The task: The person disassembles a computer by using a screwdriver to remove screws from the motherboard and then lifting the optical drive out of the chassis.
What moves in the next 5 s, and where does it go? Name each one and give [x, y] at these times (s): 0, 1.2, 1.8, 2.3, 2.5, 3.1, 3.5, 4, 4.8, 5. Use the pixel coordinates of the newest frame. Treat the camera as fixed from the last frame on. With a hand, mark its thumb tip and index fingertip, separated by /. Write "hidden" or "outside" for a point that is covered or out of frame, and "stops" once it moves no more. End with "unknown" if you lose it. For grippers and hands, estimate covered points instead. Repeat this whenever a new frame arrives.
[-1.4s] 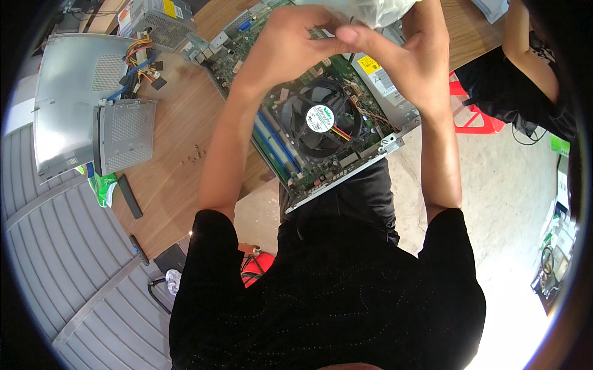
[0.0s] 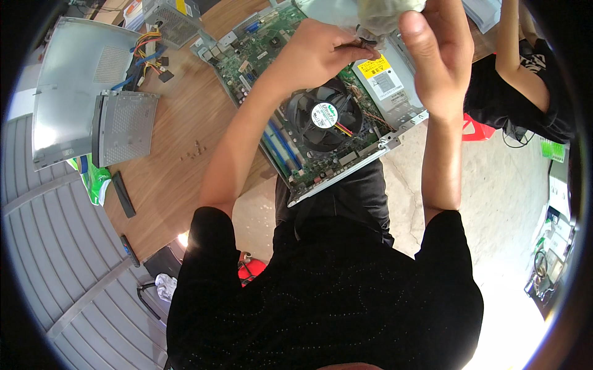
yellow-handled screwdriver wrapped in plastic: [378, 20] [376, 24] [375, 11] [373, 33] [402, 20] [435, 163] [384, 186] [360, 174] [374, 184] [419, 194]
left hand: [370, 58]/[368, 47] [366, 56]/[367, 46] [335, 29]/[343, 14] outside outside [282, 172]/[284, 156] [177, 158]/[172, 151] [204, 161]/[198, 155] [219, 159]/[216, 155] [266, 192]/[263, 186]
right hand: [386, 5]/outside [382, 3]/outside outside outside outside [428, 161]/[435, 153] [367, 202]/[366, 192] [339, 183]/[338, 170] [352, 189]/[356, 173] [462, 220]/[468, 200]

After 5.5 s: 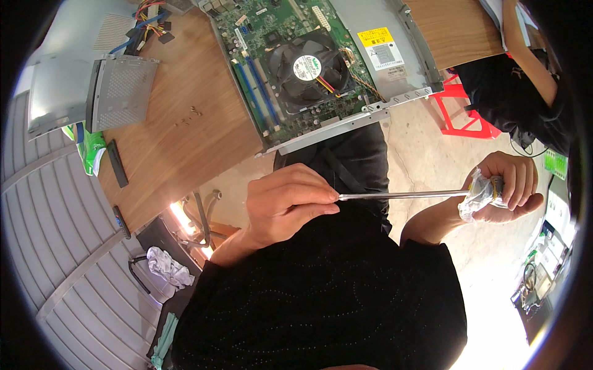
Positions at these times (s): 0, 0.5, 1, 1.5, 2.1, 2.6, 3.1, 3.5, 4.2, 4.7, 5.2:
yellow-handled screwdriver wrapped in plastic: [459, 193] [450, 187] [512, 132] [464, 78] [457, 73] [454, 78] [430, 74] [448, 62] [454, 83] [446, 56] [461, 83]
small screw: [340, 197] [334, 190] [395, 96] hidden hidden hidden hidden hidden hidden hidden hidden
left hand: [337, 209]/[332, 195] [334, 198]/[329, 188] [386, 98]/[388, 84] [382, 96]/[388, 89] [379, 95]/[390, 91] [373, 78]/[380, 87] [400, 76]/[411, 71] [419, 97]/[415, 70] [434, 110]/[447, 67] [427, 100]/[429, 61] [426, 106]/[446, 54]

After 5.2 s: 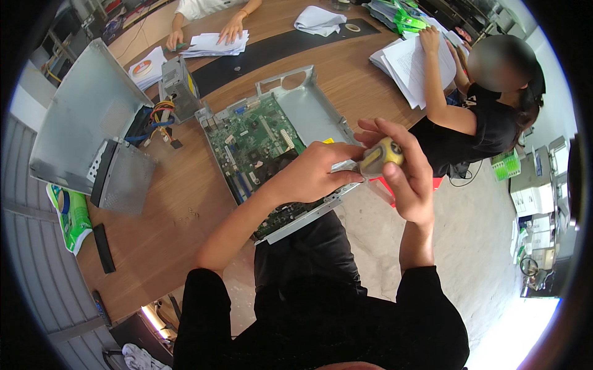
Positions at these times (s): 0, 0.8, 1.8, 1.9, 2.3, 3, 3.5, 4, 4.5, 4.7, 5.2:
left hand: [359, 183]/[366, 147] [359, 185]/[366, 150] [364, 185]/[372, 157] [364, 185]/[371, 160] [365, 179]/[377, 155] [366, 177]/[364, 152] [363, 187]/[367, 159] [365, 185]/[376, 152] [366, 185]/[371, 156] [364, 186]/[369, 162] [370, 186]/[375, 161]
right hand: [366, 170]/[377, 130] [380, 165]/[381, 131] [386, 167]/[419, 122] [385, 169]/[410, 119] [382, 161]/[418, 128] [396, 149]/[401, 101] [383, 161]/[400, 116] [374, 153]/[393, 119] [381, 140]/[395, 114] [402, 173]/[389, 113] [399, 160]/[392, 99]

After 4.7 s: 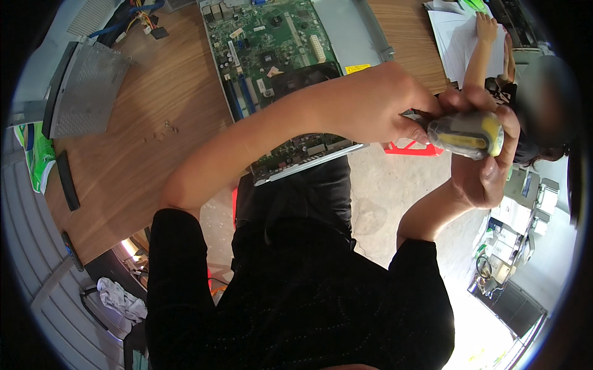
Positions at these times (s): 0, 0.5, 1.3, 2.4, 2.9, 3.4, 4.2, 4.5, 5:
yellow-handled screwdriver wrapped in plastic: [448, 131] [453, 126] [444, 126] hidden hidden [534, 252] [319, 198] [319, 198] [324, 197]
perforated metal drive cage with black front: [85, 91] [85, 91] [85, 91] [85, 91] [85, 91] [85, 91] [91, 92] [106, 82] [132, 62]
left hand: [418, 143]/[431, 118] [421, 145]/[435, 119] [393, 89]/[405, 62] unknown
right hand: [487, 162]/[497, 87] [493, 147]/[493, 70] [466, 123]/[478, 81] unknown

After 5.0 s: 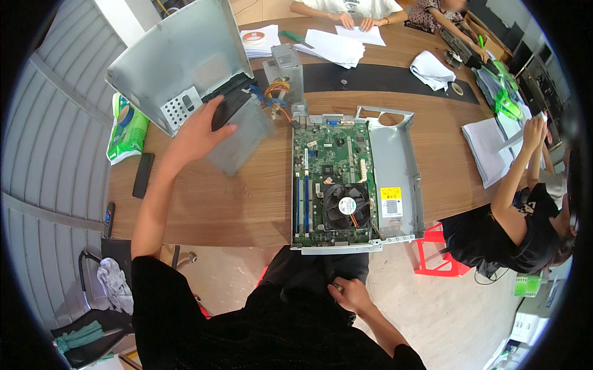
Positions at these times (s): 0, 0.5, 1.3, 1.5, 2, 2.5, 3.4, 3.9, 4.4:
perforated metal drive cage with black front: [238, 132] [235, 122] [230, 131] [235, 131] [252, 137] stops
optical drive with yellow label: [287, 74] [287, 74] [287, 74] [287, 74] [287, 74] [287, 74] [293, 80] [297, 83] [300, 87]
left hand: [231, 128]/[218, 100] [257, 171]/[267, 134] [209, 147]/[201, 119] [215, 145]/[205, 117] [261, 144]/[264, 107] [285, 72]/[274, 46] [306, 67]/[299, 43] [312, 77]/[295, 58] [310, 85]/[303, 54]

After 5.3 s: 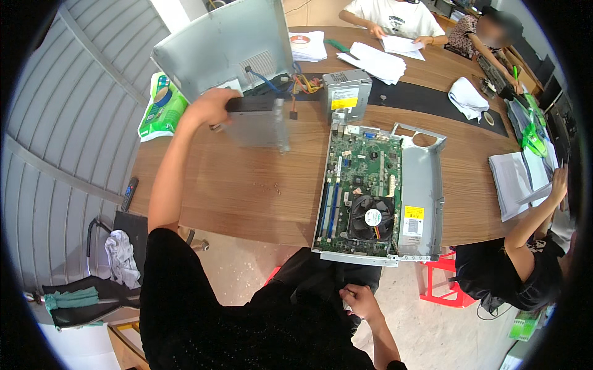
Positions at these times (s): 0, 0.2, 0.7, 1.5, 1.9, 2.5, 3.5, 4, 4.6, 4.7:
yellow-handled screwdriver wrapped in plastic: [347, 304] [348, 304] [347, 302] [346, 299] [343, 299] [317, 295] [314, 299] stops
computer chassis with motherboard and fan: [381, 191] [381, 191] [381, 191] [381, 191] [379, 196] [379, 196] [373, 202] stops
perforated metal drive cage with black front: [256, 121] [237, 121] [239, 118] [211, 117] stops
optical drive with yellow label: [346, 94] [346, 94] [346, 94] [346, 94] [346, 94] [346, 94] [287, 153] [283, 192] [295, 208] [295, 215]
left hand: [226, 124]/[238, 99] [208, 123]/[219, 98] [219, 122]/[224, 91] [292, 139]/[296, 103] [325, 230]/[319, 192] [325, 216]/[325, 170] [283, 152]/[301, 122] [294, 185]/[323, 176] [321, 201]/[351, 183] [311, 211]/[332, 176]
right hand: [340, 292]/[342, 298] [342, 293]/[342, 298] [339, 293]/[341, 298] [339, 293]/[340, 298] [337, 293]/[338, 299] [309, 290]/[312, 297] stops

